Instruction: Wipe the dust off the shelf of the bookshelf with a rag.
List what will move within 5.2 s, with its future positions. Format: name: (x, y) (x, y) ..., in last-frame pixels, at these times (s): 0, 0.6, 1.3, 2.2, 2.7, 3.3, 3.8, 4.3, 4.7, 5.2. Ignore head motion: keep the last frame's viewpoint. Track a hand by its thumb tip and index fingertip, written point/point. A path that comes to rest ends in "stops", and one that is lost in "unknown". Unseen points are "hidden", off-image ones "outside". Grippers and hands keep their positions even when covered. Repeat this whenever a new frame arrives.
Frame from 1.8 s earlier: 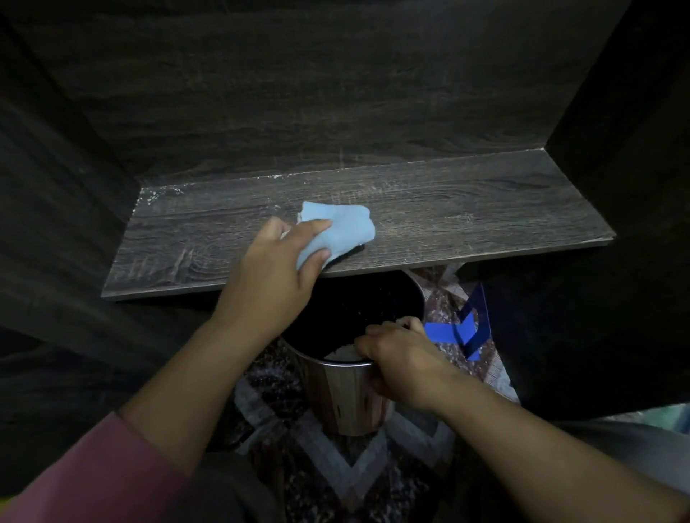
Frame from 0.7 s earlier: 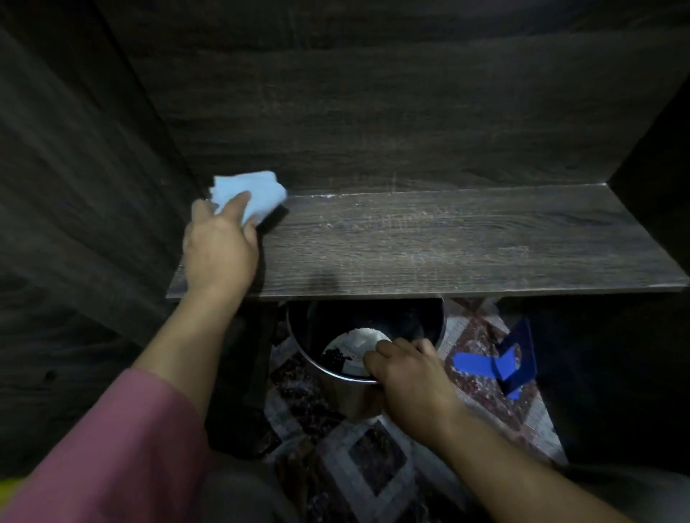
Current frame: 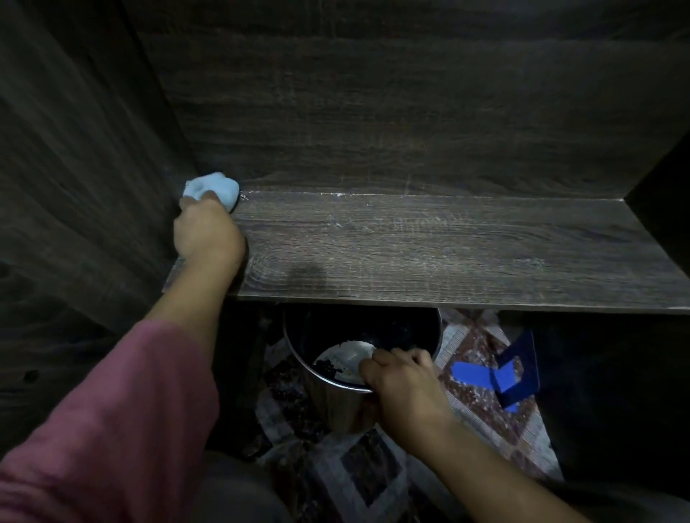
light blue rag: (213, 190) (212, 168) (314, 190) (347, 192) (348, 176) (379, 199) (402, 267) (393, 286) (397, 257) (390, 280)
shiny metal trash bin: (358, 363) (363, 364) (378, 364) (389, 362) (397, 359) (394, 363) (388, 379) (388, 391) (389, 387) (389, 383)
left hand: (216, 216)/(205, 202) (205, 197)/(199, 165) (311, 197)/(295, 195) (339, 201)/(334, 186) (332, 191)/(337, 166) (358, 207)/(367, 185) (371, 277)/(389, 250) (371, 312)/(374, 274) (387, 281)/(377, 253) (385, 293)/(375, 265)
right hand: (376, 421)/(366, 396) (379, 418)/(378, 395) (390, 426)/(391, 392) (396, 410)/(399, 384) (413, 408)/(414, 383) (420, 411)/(411, 390) (413, 403)/(397, 384) (416, 408)/(394, 393) (414, 403)/(391, 389) (410, 402)/(394, 385)

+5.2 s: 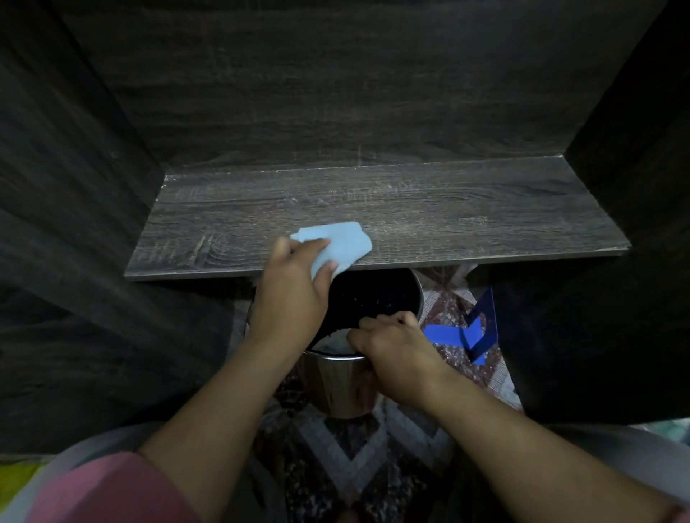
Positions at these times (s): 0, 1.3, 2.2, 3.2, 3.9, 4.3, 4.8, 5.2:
light blue rag: (337, 245) (192, 195) (200, 191) (177, 166) (263, 189) (171, 157) (250, 174) (301, 181)
shiny metal trash bin: (347, 341) (319, 338) (319, 337) (330, 334) (340, 336) (330, 337) (336, 339) (336, 340)
left hand: (332, 256)/(323, 232) (208, 214)/(180, 215) (212, 204)/(186, 203) (216, 182)/(167, 168) (257, 193)/(247, 181) (176, 174)/(160, 161) (244, 174)/(245, 171) (292, 179)/(302, 179)
right hand: (366, 355)/(352, 342) (338, 352)/(325, 344) (331, 350)/(319, 342) (350, 376)/(339, 352) (358, 373)/(337, 338) (351, 362)/(334, 344) (355, 357)/(338, 343) (357, 355)/(341, 344)

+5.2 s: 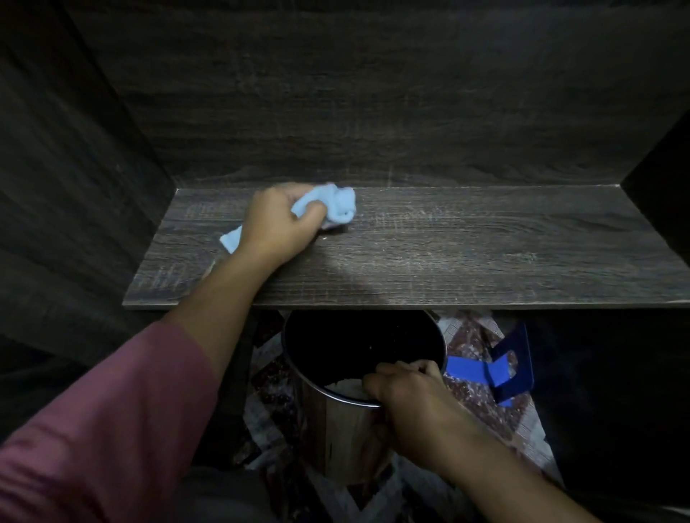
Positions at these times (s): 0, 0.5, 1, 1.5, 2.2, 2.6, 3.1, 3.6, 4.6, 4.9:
light blue rag: (327, 204) (323, 192) (345, 220) (357, 193) (240, 205) (307, 215) (395, 268) (381, 264) (379, 177) (399, 176)
shiny metal trash bin: (358, 389) (373, 388) (364, 389) (372, 380) (360, 381) (375, 384) (385, 394) (386, 403) (400, 376) (405, 373)
left hand: (317, 203)/(327, 201) (312, 195)/(323, 176) (329, 210)/(332, 210) (344, 195)/(352, 183) (232, 210)/(223, 188) (300, 216)/(289, 215) (394, 271)/(391, 263) (374, 266)/(365, 260) (372, 187)/(357, 168) (383, 201)/(383, 172)
right hand: (382, 409)/(364, 395) (395, 412)/(379, 395) (391, 405)/(369, 389) (394, 443)/(383, 406) (378, 398)/(365, 378) (389, 407)/(374, 382) (411, 416)/(389, 397) (412, 418)/(387, 402) (416, 392)/(399, 372) (418, 382)/(403, 364)

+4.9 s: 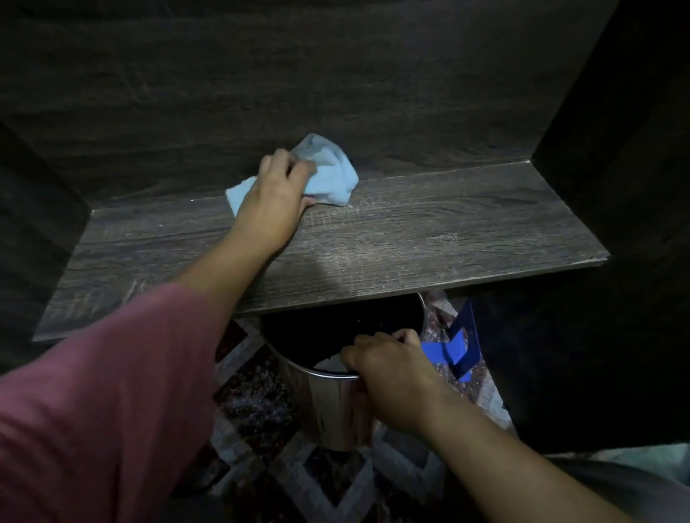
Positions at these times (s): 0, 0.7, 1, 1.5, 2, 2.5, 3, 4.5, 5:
light blue rag: (321, 174) (345, 203) (363, 238) (397, 312) (314, 267) (293, 241) (267, 238) (204, 165) (252, 189)
shiny metal trash bin: (344, 367) (357, 369) (370, 371) (407, 418) (347, 401) (346, 405) (318, 400) (315, 378) (335, 375)
left hand: (310, 200)/(306, 172) (335, 210)/(334, 194) (351, 251)/(349, 230) (372, 319)/(363, 303) (307, 287)/(283, 257) (278, 250)/(261, 214) (251, 247)/(244, 215) (201, 195)/(194, 162) (245, 202)/(242, 185)
right hand: (357, 373)/(342, 358) (370, 375)/(354, 361) (386, 378)/(367, 360) (421, 435)/(391, 411) (373, 406)/(350, 387) (368, 413)/(345, 397) (340, 403)/(314, 383) (326, 379)/(313, 369) (347, 380)/(332, 368)

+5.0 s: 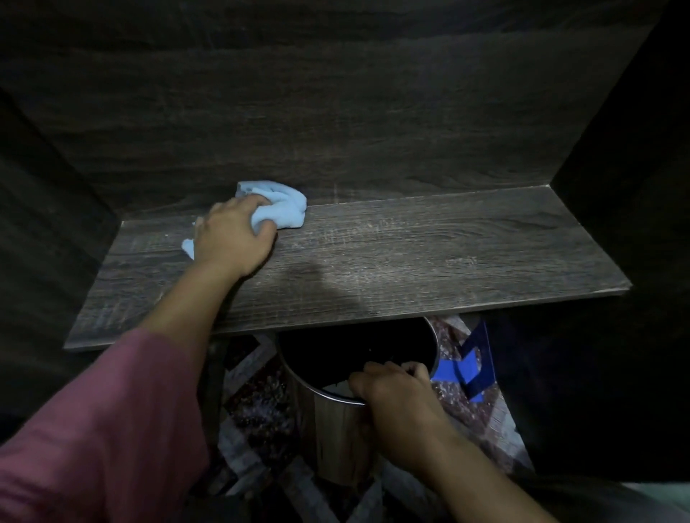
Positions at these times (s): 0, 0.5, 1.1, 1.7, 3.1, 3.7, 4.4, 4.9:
light blue rag: (275, 206) (313, 259) (307, 217) (284, 261) (306, 248) (351, 329) (348, 300) (370, 182)
shiny metal trash bin: (351, 395) (346, 402) (353, 402) (341, 420) (347, 423) (358, 424) (363, 420) (379, 399)
left hand: (268, 218)/(265, 202) (294, 266)/(300, 249) (295, 229)/(298, 216) (262, 269)/(263, 254) (291, 267)/(286, 245) (340, 325)/(343, 313) (339, 305)/(335, 291) (357, 197)/(354, 177)
right hand: (364, 400)/(349, 387) (361, 404)/(344, 387) (369, 402)/(351, 392) (359, 423)/(336, 403) (362, 439)/(347, 418) (381, 436)/(359, 413) (389, 433)/(365, 411) (397, 404)/(376, 387)

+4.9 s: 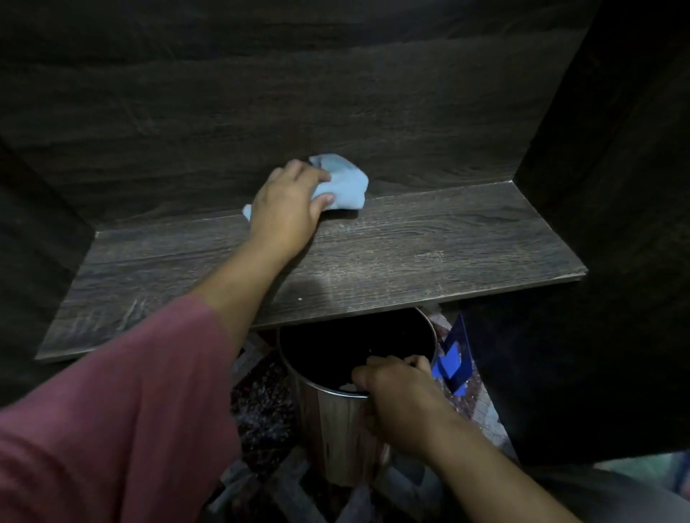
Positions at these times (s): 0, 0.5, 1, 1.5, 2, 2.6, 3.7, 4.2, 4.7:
light blue rag: (337, 183) (357, 221) (355, 300) (346, 324) (295, 329) (258, 318) (312, 270) (335, 326) (344, 183)
shiny metal trash bin: (354, 391) (358, 389) (359, 413) (350, 417) (334, 425) (289, 429) (324, 413) (358, 409) (362, 397)
left hand: (326, 198)/(322, 179) (351, 224)/(345, 213) (345, 296)/(347, 295) (335, 309)/(334, 308) (281, 320)/(287, 315) (242, 315)/(244, 306) (299, 276)/(297, 258) (330, 325)/(339, 314) (331, 211)/(337, 180)
right hand: (372, 395)/(351, 380) (374, 395)/(354, 375) (381, 417)/(358, 396) (371, 417)/(350, 401) (353, 423)/(331, 408) (306, 428)/(286, 412) (336, 423)/(323, 407) (372, 416)/(355, 405) (381, 391)/(362, 376)

